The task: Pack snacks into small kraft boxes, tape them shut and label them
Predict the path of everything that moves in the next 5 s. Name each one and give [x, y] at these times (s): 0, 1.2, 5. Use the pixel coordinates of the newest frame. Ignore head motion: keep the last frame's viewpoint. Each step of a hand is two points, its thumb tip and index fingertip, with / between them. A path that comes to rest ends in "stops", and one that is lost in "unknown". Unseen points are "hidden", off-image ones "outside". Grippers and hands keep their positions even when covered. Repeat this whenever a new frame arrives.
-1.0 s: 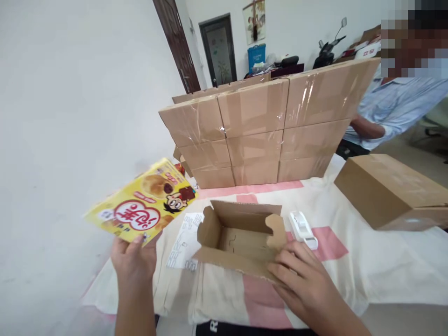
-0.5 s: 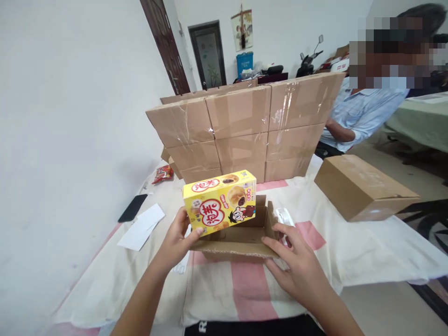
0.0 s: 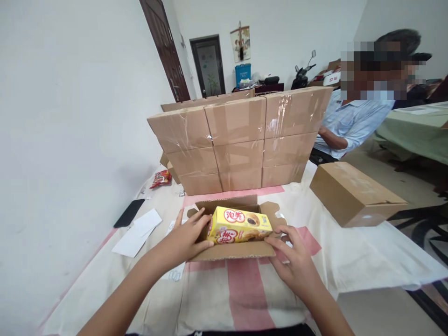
small kraft box: [234, 235] [230, 227] [233, 226]
left hand: [213, 240]/[217, 220] [199, 232]/[187, 212] [202, 235]/[198, 209]
right hand: [275, 248]/[266, 243] [262, 218]/[260, 204] [297, 199]/[299, 200]

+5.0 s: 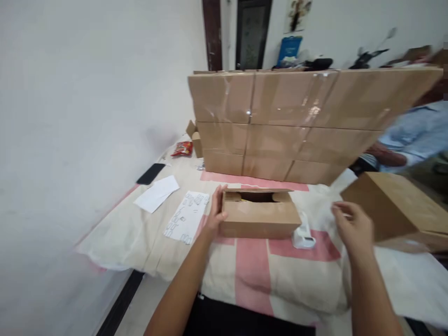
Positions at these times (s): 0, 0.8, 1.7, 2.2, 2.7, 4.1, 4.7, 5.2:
small kraft box: [259, 214] [258, 204] [258, 204] [258, 204] [258, 204] [258, 204] [258, 204] [253, 204]
piece of clear tape: hidden hidden hidden hidden [324, 255] [328, 260] [333, 264] [264, 187]
left hand: [232, 213]/[228, 186] [315, 260]/[335, 266] [322, 256]/[324, 227] [321, 254]/[321, 223] [324, 256]/[320, 222] [318, 253]/[324, 235] [331, 264]/[332, 268] [261, 185]/[259, 190]
right hand: [345, 209]/[344, 210] [336, 235]/[330, 241] [330, 231]/[333, 238] [318, 233]/[337, 241] [322, 248]/[345, 267] [331, 260]/[340, 273] [325, 263]/[341, 264] [279, 197]/[276, 184]

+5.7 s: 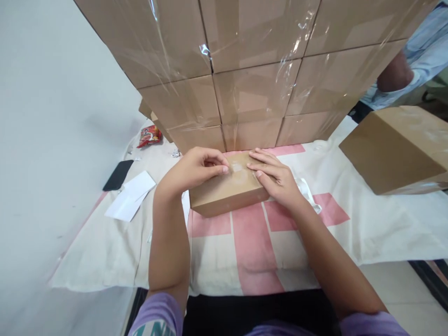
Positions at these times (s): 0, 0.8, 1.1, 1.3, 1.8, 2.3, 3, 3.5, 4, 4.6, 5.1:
small kraft box: [230, 183] [230, 181] [229, 182] [230, 181] [229, 179] [238, 178] stops
piece of clear tape: [235, 169] [236, 166] [235, 168] [234, 166] [227, 173] hidden hidden hidden hidden hidden hidden
left hand: [230, 169]/[229, 171] [232, 168]/[225, 162] [234, 170]/[226, 163] [230, 163]/[226, 165] [161, 183]/[164, 184] [167, 224]/[168, 217] [174, 245]/[183, 229] [173, 234]/[179, 232] [176, 234]/[178, 234] [166, 238]/[174, 229] [148, 241]/[150, 227]
right hand: [256, 171]/[246, 166] [257, 170]/[247, 166] [257, 169]/[246, 167] [257, 169]/[246, 166] [256, 176]/[250, 163] [192, 248]/[182, 236] [184, 239]/[180, 217] stops

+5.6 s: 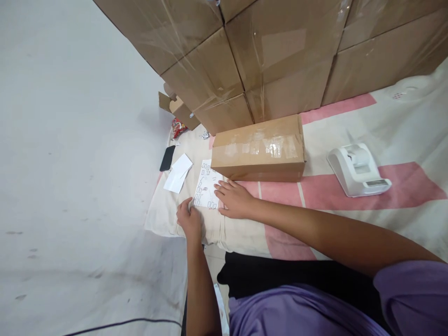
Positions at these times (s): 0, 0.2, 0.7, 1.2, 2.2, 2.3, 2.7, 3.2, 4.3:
left hand: [191, 209]/[192, 199] [192, 206]/[193, 198] [197, 203]/[195, 199] [199, 201]/[200, 197] [204, 200]/[207, 201] [204, 200]/[206, 201] [203, 200]/[206, 201] [202, 200]/[205, 201] [197, 199]/[198, 195]
right hand: [219, 209]/[215, 192] [219, 209]/[215, 192] [220, 205]/[216, 189] [220, 204]/[214, 188] [219, 211]/[213, 203] stops

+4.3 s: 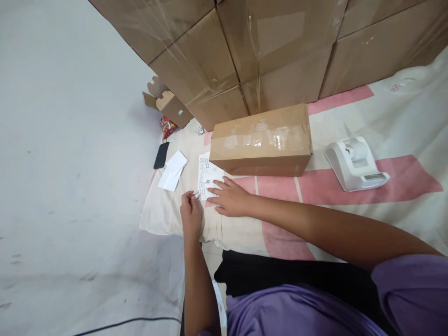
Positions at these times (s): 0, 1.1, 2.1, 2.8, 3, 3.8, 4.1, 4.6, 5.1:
small kraft box: [261, 142] [261, 142] [229, 157] [231, 158] [235, 153] [239, 146] [241, 144] stops
white sheet of labels: [210, 176] [186, 156] stops
small white label: [195, 195] [235, 180] [285, 140] [293, 130] [293, 130] [295, 131] [296, 131] [296, 132] [298, 135]
left hand: [193, 197]/[194, 193] [203, 192]/[206, 184] [230, 176]/[223, 162] [234, 175]/[228, 165] [238, 171]/[231, 161] [241, 166]/[235, 154] [241, 164]/[238, 151] [242, 162]/[237, 152] [243, 162]/[239, 149]
right hand: [216, 208]/[207, 199] [240, 188]/[236, 188] [292, 141]/[285, 146] [293, 127]/[289, 131] [292, 127]/[296, 135] [296, 129]/[293, 139] [296, 134]/[291, 131] [297, 126]/[291, 139] [299, 122]/[293, 140]

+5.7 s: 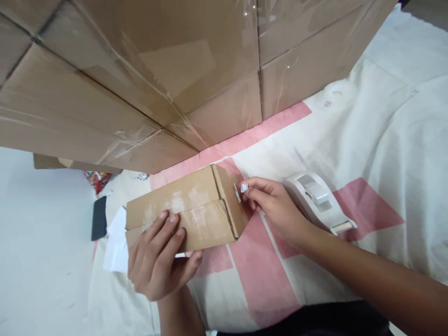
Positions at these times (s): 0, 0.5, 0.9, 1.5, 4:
right hand: [245, 194]/[241, 194] [248, 179]/[249, 198] [250, 183]/[246, 194] [247, 177]/[250, 202] [240, 194]/[241, 197]

